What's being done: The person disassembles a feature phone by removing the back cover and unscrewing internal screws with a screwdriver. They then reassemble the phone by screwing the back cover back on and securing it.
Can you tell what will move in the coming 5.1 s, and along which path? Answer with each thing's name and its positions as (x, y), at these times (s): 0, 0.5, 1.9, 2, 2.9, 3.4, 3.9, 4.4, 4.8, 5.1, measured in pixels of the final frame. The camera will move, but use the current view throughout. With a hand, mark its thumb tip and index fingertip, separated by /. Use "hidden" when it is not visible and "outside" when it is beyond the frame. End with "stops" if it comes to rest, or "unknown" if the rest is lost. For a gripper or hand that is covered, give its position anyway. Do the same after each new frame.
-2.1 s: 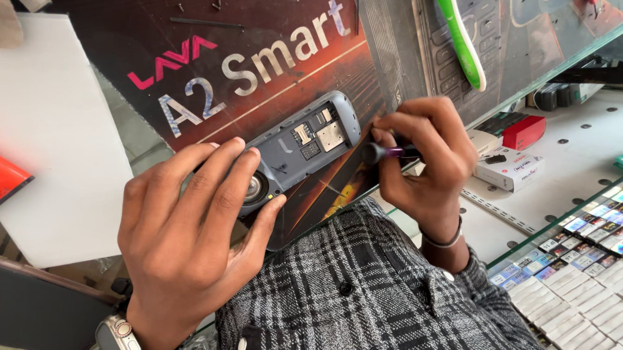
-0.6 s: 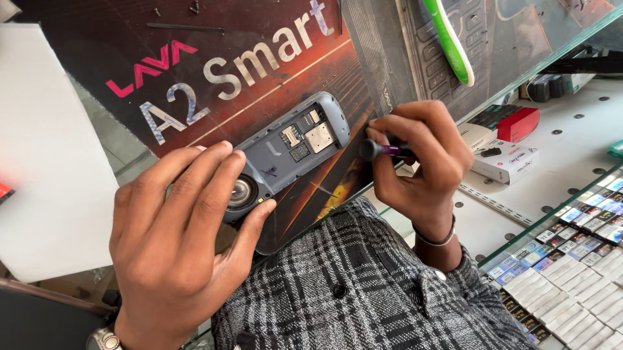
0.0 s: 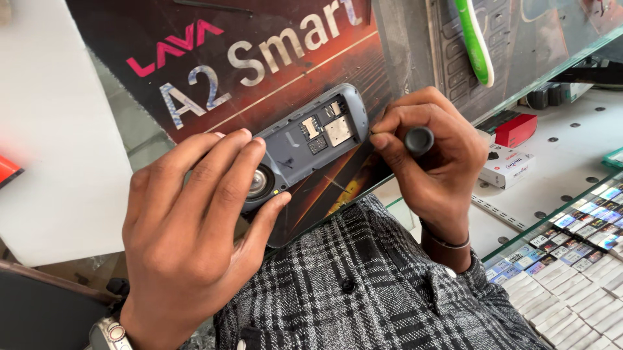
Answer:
grey feature phone: (295, 150) (293, 146) (296, 150) (296, 150) (296, 151) (296, 152) (296, 151) (301, 162) (298, 168) (294, 169)
purple and black screwdriver: (417, 142) (430, 132) (405, 173) (406, 172) (400, 183) (400, 177) (395, 178) (408, 157) (409, 140) (461, 101)
left hand: (276, 199)/(253, 142) (276, 197)/(253, 140) (280, 200)/(257, 143) (279, 199)/(256, 142) (279, 200)/(255, 143) (279, 201)/(256, 144) (280, 199)/(258, 144) (297, 204)/(282, 132) (319, 203)/(268, 125) (307, 186)/(262, 127)
right hand: (369, 133)/(382, 133) (368, 130)/(379, 121) (379, 137)/(388, 126) (380, 136)/(389, 125) (384, 148)/(379, 130) (380, 144)/(380, 127) (383, 147)/(378, 128) (367, 139)/(370, 123) (365, 133)/(380, 91) (416, 128)/(440, 74)

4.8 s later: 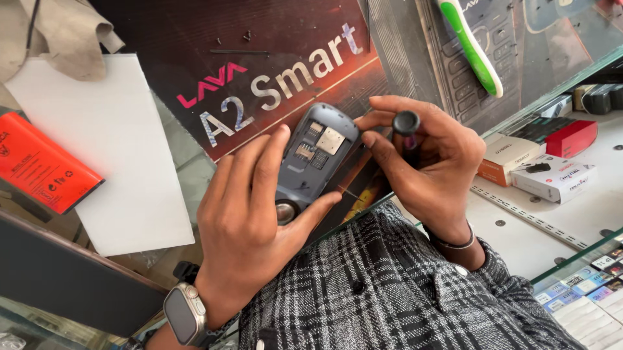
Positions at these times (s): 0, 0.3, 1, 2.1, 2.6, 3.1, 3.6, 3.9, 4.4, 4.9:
grey feature phone: (309, 165) (307, 167) (312, 170) (307, 166) (308, 166) (306, 174) (305, 173) (303, 174) (303, 176) (304, 188)
purple and black screwdriver: (409, 138) (448, 100) (439, 80) (425, 95) (411, 121) (372, 151) (387, 138) (381, 152) (398, 148) (397, 170)
left hand: (330, 198)/(282, 129) (320, 183)/(278, 132) (319, 192)/(284, 142) (324, 199)/(284, 135) (324, 201)/(285, 137) (321, 202)/(278, 137) (320, 204)/(277, 137) (322, 206)/(281, 138) (319, 210)/(277, 143) (318, 221)/(275, 157)
right hand: (370, 134)/(379, 97) (411, 127)/(427, 78) (426, 108)/(474, 33) (390, 97)/(502, 83) (386, 128)/(470, 115) (363, 147)/(392, 141) (335, 140)/(443, 136) (331, 152)/(415, 155) (341, 140)/(448, 138) (348, 174)/(463, 197)

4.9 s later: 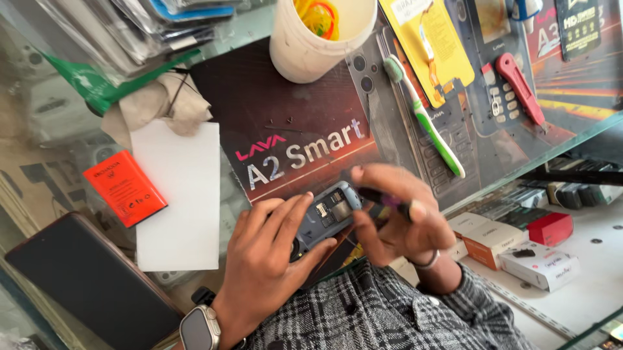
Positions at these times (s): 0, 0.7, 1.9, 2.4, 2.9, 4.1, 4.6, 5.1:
grey feature phone: (322, 219) (321, 223) (293, 236) (300, 249) (323, 251) stops
purple and black screwdriver: (386, 199) (387, 206) (380, 202) (401, 201) (411, 237) (394, 211) stops
left hand: (329, 247)/(306, 194) (328, 248)/(307, 198) (319, 239)/(292, 219) (330, 253)/(301, 226) (343, 253)/(321, 228) stops
right hand: (354, 207)/(418, 206) (360, 196)/(412, 201) (376, 203)/(373, 187) (375, 205)/(383, 200) (349, 244)/(358, 228) (360, 224)/(356, 218) (359, 229)/(355, 217) (360, 230)/(356, 220)

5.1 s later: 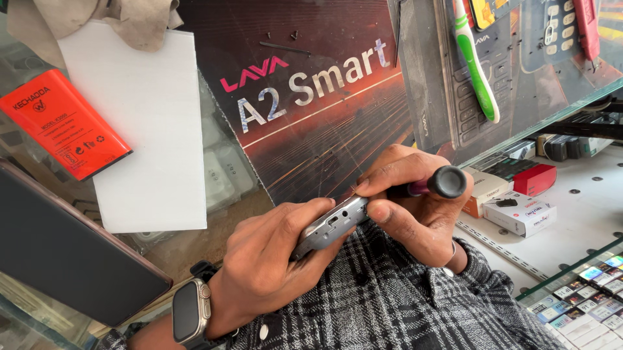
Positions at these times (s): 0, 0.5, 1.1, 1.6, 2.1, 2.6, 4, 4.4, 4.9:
grey feature phone: (330, 227) (329, 227) (331, 227) (331, 227) (333, 229) (335, 233) (339, 237) (342, 240) (344, 240)
purple and black screwdriver: (421, 187) (419, 183) (419, 182) (423, 192) (429, 207) (434, 202) (439, 211) (442, 217) (437, 217)
left hand: (348, 231)/(328, 199) (348, 231)/(328, 198) (350, 230)/(329, 199) (349, 231)/(329, 198) (345, 232)/(329, 198) (347, 237)/(331, 202) (344, 243)/(335, 206) stops
right hand: (377, 204)/(370, 189) (375, 199)/(368, 187) (377, 201)/(369, 187) (376, 203)/(370, 185) (373, 207)/(374, 184) (378, 214)/(374, 195) (382, 227)/(380, 202) (382, 230)/(382, 207) (381, 235)/(380, 207)

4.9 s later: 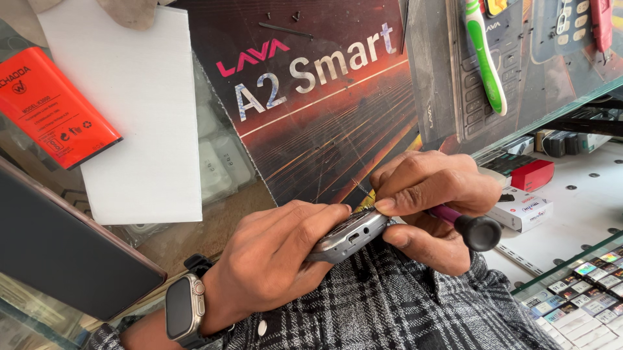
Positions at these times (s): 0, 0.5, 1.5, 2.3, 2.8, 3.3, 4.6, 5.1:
grey feature phone: (348, 236) (346, 235) (324, 206) (319, 219) (310, 221) (312, 220) (317, 217) (308, 216)
purple and black screwdriver: (451, 216) (451, 211) (425, 198) (423, 177) (411, 161) (412, 162) (403, 141) (489, 150)
left hand: (344, 240)/(342, 203) (341, 238)/(343, 202) (358, 234)/(340, 185) (336, 207)/(333, 191) (326, 196)/(332, 185) (328, 200)/(330, 179) (333, 206)/(332, 188) (326, 194)/(331, 174)
right hand: (389, 233)/(389, 203) (391, 221)/(389, 201) (371, 177)/(378, 168) (364, 182)/(373, 167) (358, 171)/(365, 161) (357, 176)/(363, 161) (366, 170)/(362, 166) (470, 162)/(602, 145)

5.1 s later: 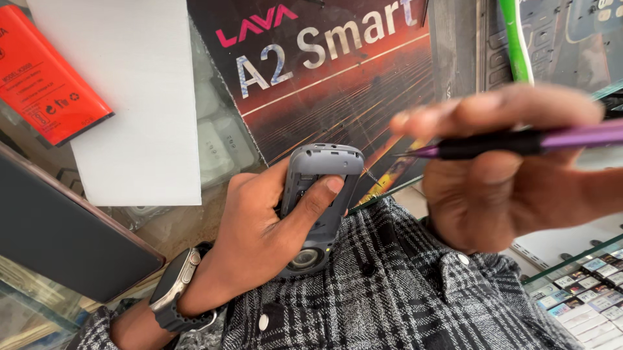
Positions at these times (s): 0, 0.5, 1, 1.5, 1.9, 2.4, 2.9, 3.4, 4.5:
purple and black screwdriver: (526, 143) (507, 147) (511, 148) (499, 145) (456, 201) (468, 183) (461, 188) (460, 168) (466, 187)
right hand: (500, 156)/outside (475, 163)/outside (481, 155)/outside (493, 166)/(622, 120) (491, 208)/(469, 122) (560, 198)/(411, 131) (551, 168)/(385, 144) (466, 193)/(447, 113) (390, 185)/(513, 163)

